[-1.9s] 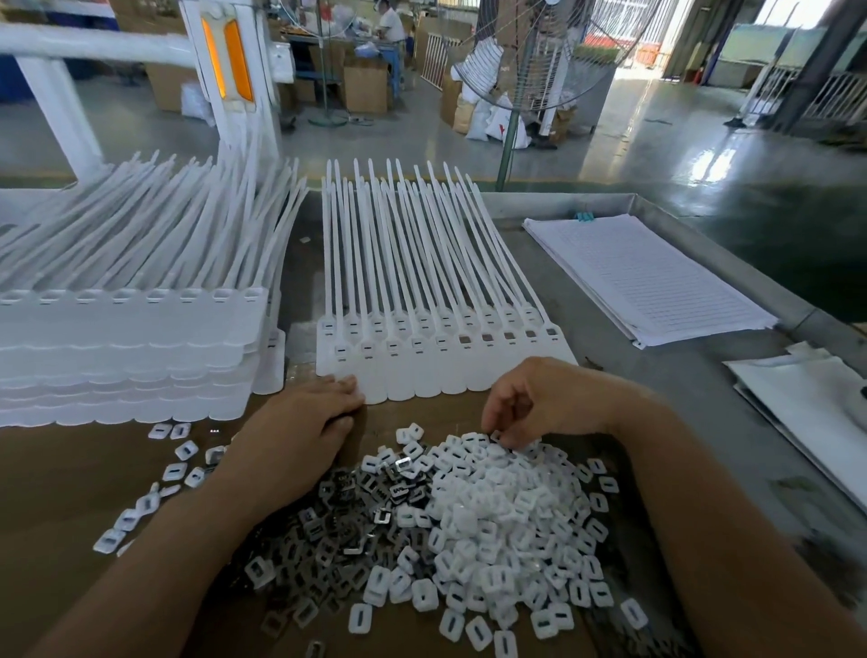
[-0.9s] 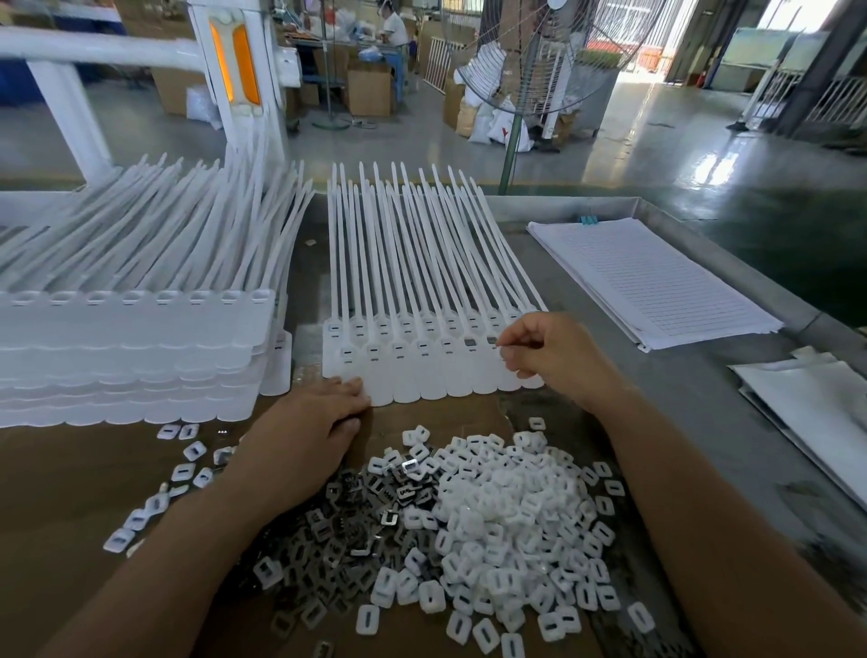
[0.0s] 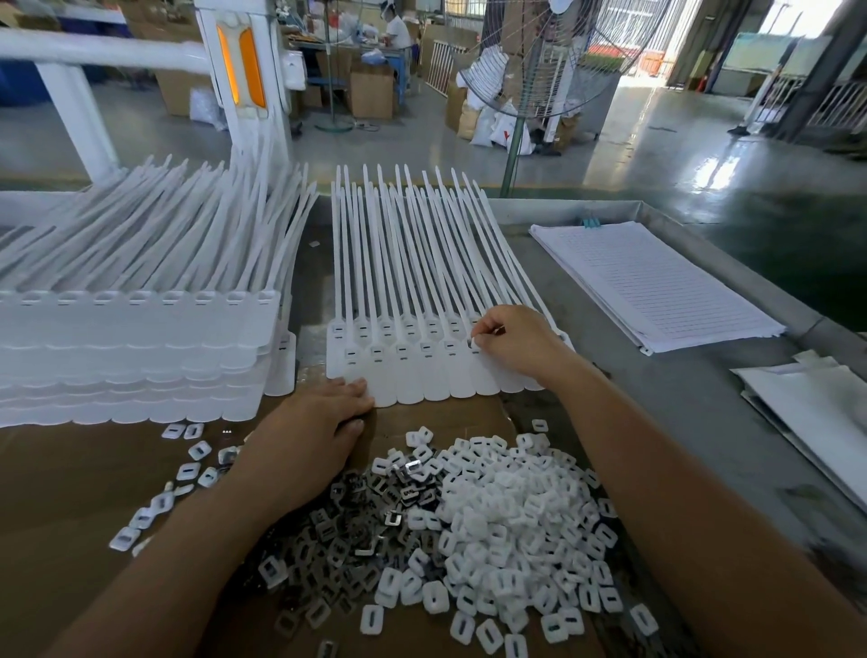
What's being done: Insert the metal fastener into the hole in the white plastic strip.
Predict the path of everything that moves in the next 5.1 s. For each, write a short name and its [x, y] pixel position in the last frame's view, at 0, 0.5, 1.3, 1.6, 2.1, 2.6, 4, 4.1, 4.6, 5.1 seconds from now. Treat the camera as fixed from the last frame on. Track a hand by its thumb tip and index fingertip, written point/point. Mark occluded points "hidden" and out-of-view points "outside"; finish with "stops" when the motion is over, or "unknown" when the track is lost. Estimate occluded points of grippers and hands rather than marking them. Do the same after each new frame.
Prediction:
small white slotted insert: [540, 425] [540, 425] [540, 425] [540, 425] [533, 418] [526, 374] [496, 339] stops
right hand: [474, 333]/[468, 337] [469, 338]/[467, 334] [477, 342]/[468, 336] [493, 366]/[484, 355] [524, 423]/[528, 413] [523, 391]/[521, 372] [495, 337]/[490, 333] [494, 336]/[488, 333] [496, 334]/[489, 334] [490, 338]/[488, 329]

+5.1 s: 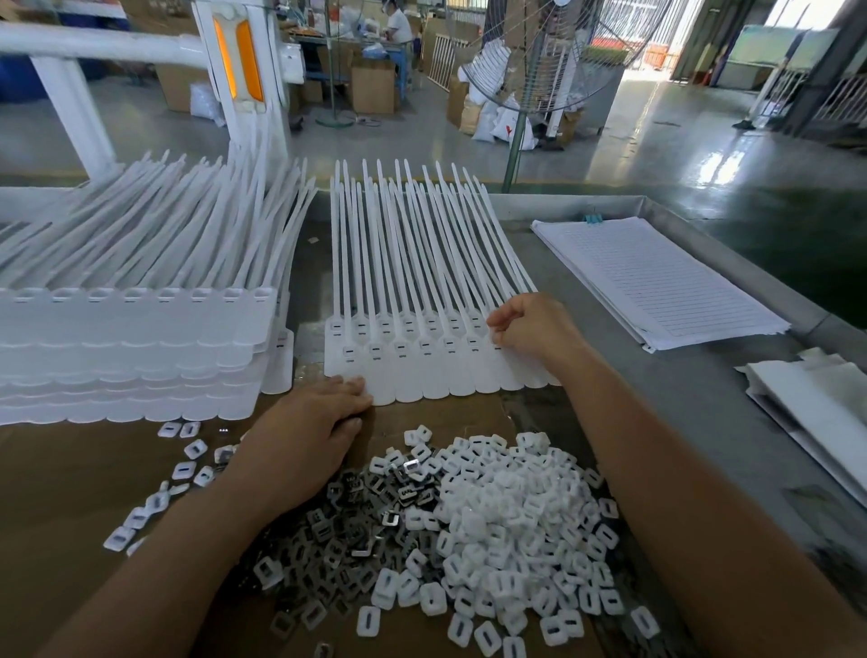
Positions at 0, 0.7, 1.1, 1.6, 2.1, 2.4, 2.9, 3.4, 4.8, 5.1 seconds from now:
small white slotted insert: hidden hidden hidden [532, 442] [518, 425] [514, 417] [517, 366] [517, 332] stops
right hand: [489, 335]/[486, 326] [497, 344]/[484, 328] [531, 435]/[523, 420] [535, 455]/[522, 433] [508, 431]/[500, 413] [506, 425]/[509, 409] [517, 363]/[513, 360] [520, 324]/[514, 327] [515, 332]/[511, 323] [521, 334]/[509, 328]

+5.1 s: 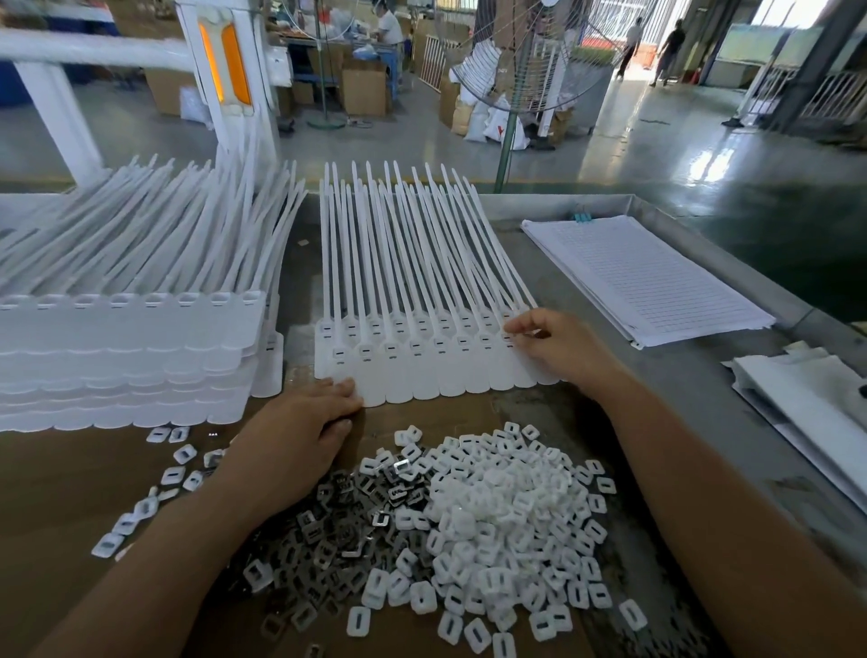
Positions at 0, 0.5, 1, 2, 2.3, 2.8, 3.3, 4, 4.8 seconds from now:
small white slotted insert: [530, 433] [530, 433] [528, 433] [531, 331] stops
right hand: [512, 334]/[501, 329] [529, 434]/[519, 420] [523, 439]/[526, 425] [531, 324]/[527, 322] [529, 332]/[526, 333] [523, 337]/[517, 327] [518, 335]/[518, 324] [519, 408]/[508, 401] [504, 436]/[501, 423]

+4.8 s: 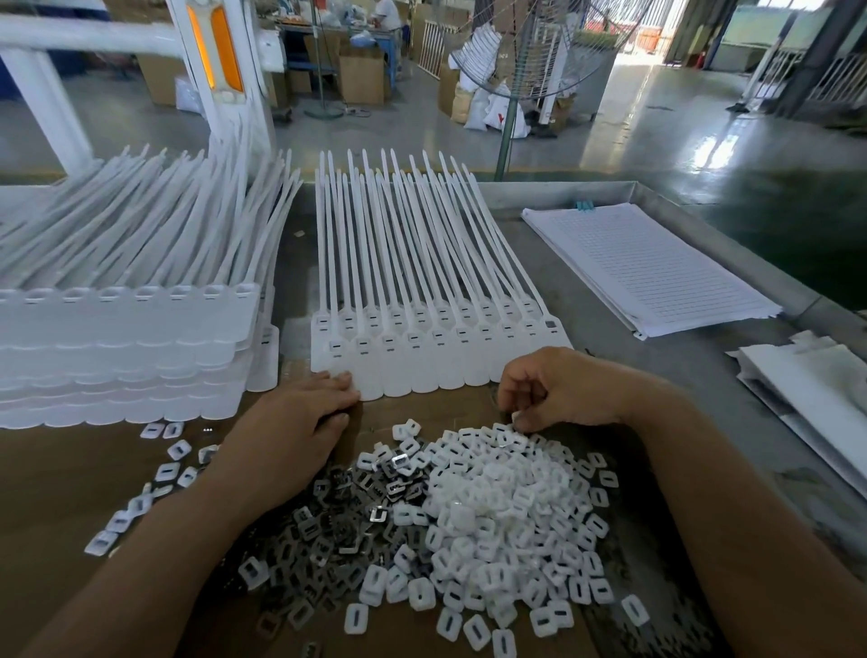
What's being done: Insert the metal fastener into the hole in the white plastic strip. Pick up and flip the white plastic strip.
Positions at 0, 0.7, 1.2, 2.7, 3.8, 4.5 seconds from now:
white plastic seal strip: [429, 351] [429, 351] [429, 351] [434, 350] [463, 330] [436, 334]
small white slotted insert: [513, 419] [555, 321] [550, 321] [552, 323] hidden hidden
left hand: [346, 400]/[367, 366] [348, 398]/[370, 364] [345, 399]/[366, 364] [348, 399]/[363, 368] [342, 374]/[367, 357] [335, 375]/[342, 342]
right hand: [505, 427]/[502, 415] [556, 318]/[548, 309] [551, 313]/[545, 316] [549, 359]/[556, 340] [568, 341]/[576, 318] [541, 326]/[545, 309]

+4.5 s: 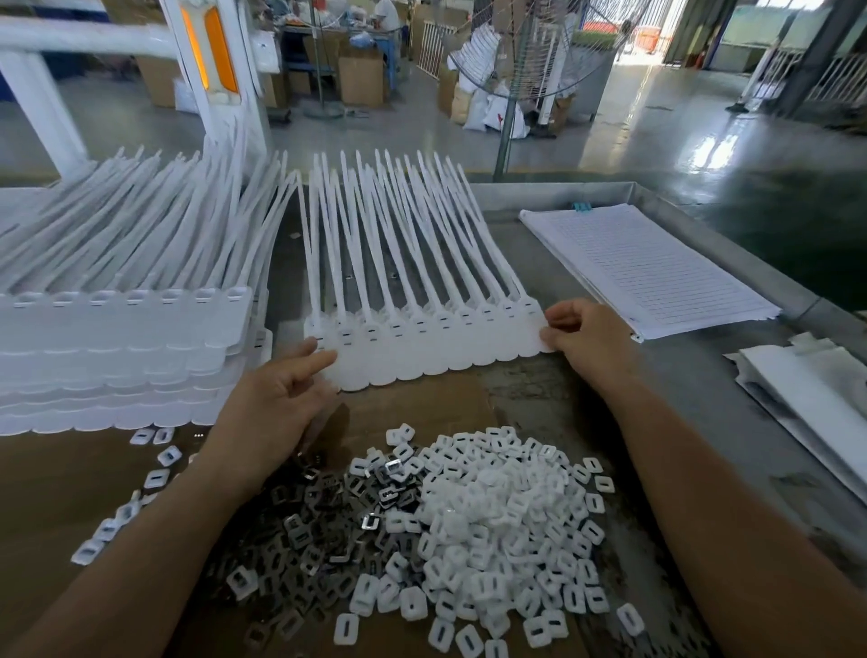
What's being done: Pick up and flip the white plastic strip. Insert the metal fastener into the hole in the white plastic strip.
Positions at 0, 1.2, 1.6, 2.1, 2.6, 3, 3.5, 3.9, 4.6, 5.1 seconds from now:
white plastic seal strip: [431, 336] [413, 329] stops
white plastic seal strip: [112, 309] [112, 309] [112, 309] [82, 315] [65, 308] [151, 305] [416, 317] [443, 331] [429, 354] [425, 363]
left hand: [330, 378]/[337, 345] [323, 391]/[332, 369] [313, 390]/[329, 386] [308, 397]/[301, 429] [306, 396]/[307, 435] [305, 358]/[307, 341] [282, 354]/[275, 311] [316, 380]/[303, 308] [330, 394]/[348, 373] [342, 397]/[363, 371]
right hand: [539, 328]/[543, 310] [456, 368]/[443, 340] [310, 316]/[329, 331] [213, 349]/[258, 289] [239, 322]/[227, 318] [346, 280]/[327, 222] [557, 334]/[538, 296] [571, 358]/[555, 330] [556, 355]/[554, 327] [442, 386]/[428, 380]

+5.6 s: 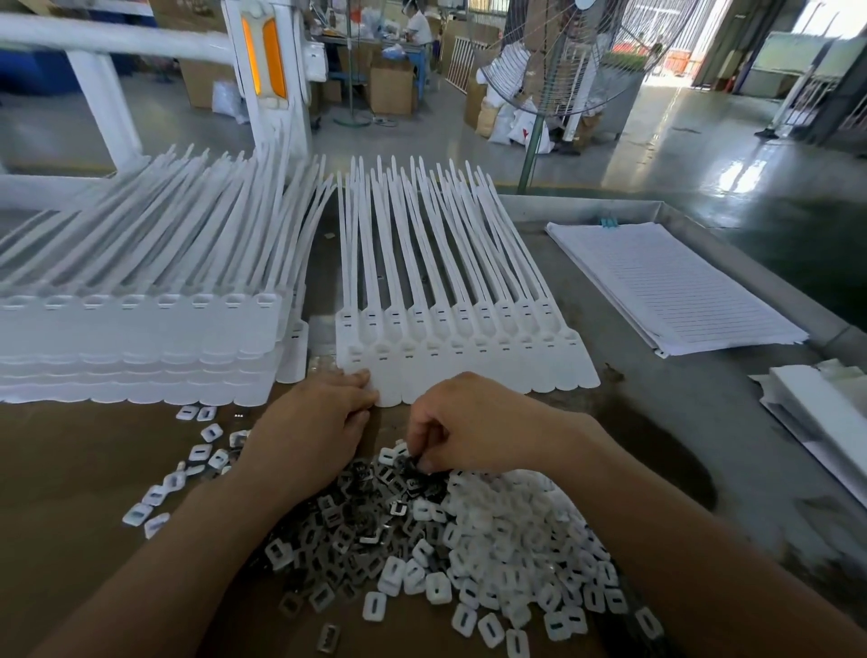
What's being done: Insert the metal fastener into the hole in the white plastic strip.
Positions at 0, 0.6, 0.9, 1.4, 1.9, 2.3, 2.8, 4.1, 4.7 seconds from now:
small metal fastener: [415, 465] [417, 439] [408, 394] [364, 345] [355, 352] stops
left hand: [371, 394]/[389, 371] [370, 397]/[388, 371] [370, 395]/[390, 372] [367, 396]/[389, 380] [365, 403]/[383, 393] [369, 402]/[386, 393] [368, 405]/[387, 390] [373, 402]/[394, 382] [374, 393]/[395, 370]
right hand: [410, 463]/[400, 452] [413, 426]/[417, 431] [403, 388]/[404, 386] [364, 342]/[357, 340] [359, 346]/[359, 341] [360, 345]/[356, 339] [359, 356]/[354, 351] [396, 445]/[387, 445] [398, 451]/[391, 449]

